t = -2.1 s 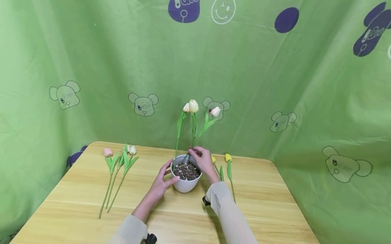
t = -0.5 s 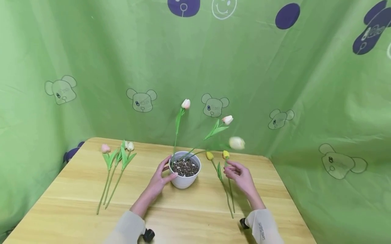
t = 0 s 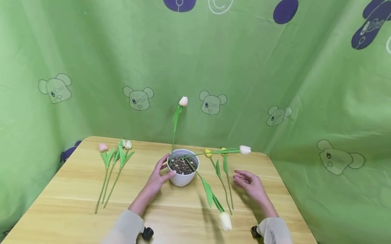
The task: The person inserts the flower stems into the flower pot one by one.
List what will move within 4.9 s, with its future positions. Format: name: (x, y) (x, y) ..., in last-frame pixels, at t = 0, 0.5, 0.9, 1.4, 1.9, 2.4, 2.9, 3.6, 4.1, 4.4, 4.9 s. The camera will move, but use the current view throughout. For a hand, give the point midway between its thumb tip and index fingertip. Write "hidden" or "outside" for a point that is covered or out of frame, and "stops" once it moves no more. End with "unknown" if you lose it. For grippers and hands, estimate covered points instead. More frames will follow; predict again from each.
cream artificial tulip: (205, 186) (205, 186) (205, 186) (205, 186) (209, 195) (211, 194) (208, 183) (209, 183) (213, 171) (218, 162) (222, 152)
right hand: (244, 174) (237, 177) (233, 177) (220, 179) (214, 182) (216, 180) (220, 174) (221, 179) (225, 172) (227, 166) (227, 160)

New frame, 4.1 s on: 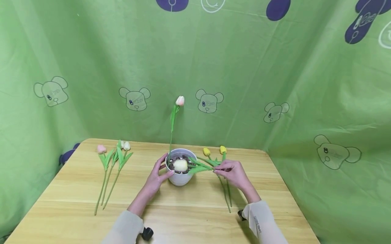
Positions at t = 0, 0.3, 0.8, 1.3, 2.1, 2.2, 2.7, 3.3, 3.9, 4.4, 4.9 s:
cream artificial tulip: (208, 169) (211, 159) (215, 149) (218, 137) (183, 127) (182, 128) (182, 130) (178, 128) (176, 129) stops
right hand: (223, 170) (225, 164) (225, 158) (223, 145) (190, 133) (189, 134) (187, 138) (185, 137) (183, 139) stops

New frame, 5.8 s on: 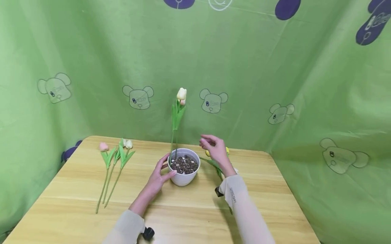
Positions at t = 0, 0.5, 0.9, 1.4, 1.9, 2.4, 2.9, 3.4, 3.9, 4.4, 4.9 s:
pale pink artificial tulip: (214, 165) (214, 165) (217, 164) (218, 164) (220, 161) (230, 177) (233, 163) (231, 155) (229, 154) stops
right hand: (210, 138) (217, 150) (212, 156) (214, 160) (221, 158) (234, 175) (236, 159) (239, 148) stops

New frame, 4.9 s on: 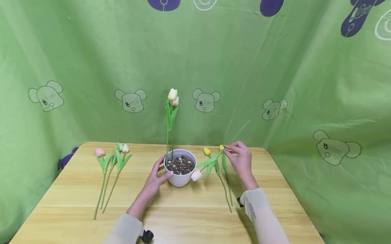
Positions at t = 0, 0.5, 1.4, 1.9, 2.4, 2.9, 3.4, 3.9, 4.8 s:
pale pink artificial tulip: (221, 152) (221, 148) (219, 140) (218, 130) (193, 127) (185, 130) (184, 130) stops
right hand: (233, 148) (234, 151) (228, 147) (223, 135) (200, 131) (193, 134) (192, 136) (191, 140) (190, 143)

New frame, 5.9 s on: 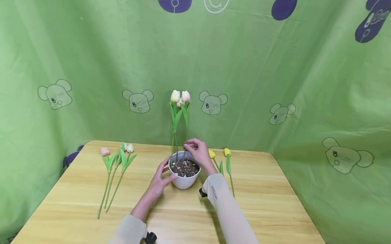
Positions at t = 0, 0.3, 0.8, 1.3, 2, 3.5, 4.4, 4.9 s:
yellow artificial tulip: (230, 176) (230, 176) (230, 176) (230, 176) (231, 179) (236, 151) (219, 130) (205, 131)
right hand: (194, 144) (195, 144) (213, 143) (243, 165) (240, 180) (241, 156) (222, 137) (211, 138)

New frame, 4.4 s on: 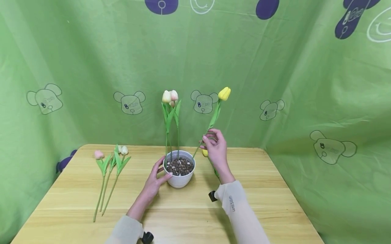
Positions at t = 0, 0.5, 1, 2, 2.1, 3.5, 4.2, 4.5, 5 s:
yellow artificial tulip: (210, 127) (197, 130) (195, 132) (188, 133) (188, 133) (182, 133) (178, 133) stops
right hand: (214, 134) (203, 136) (201, 138) (196, 141) (196, 141) (193, 141) (195, 143) (200, 143) (214, 146)

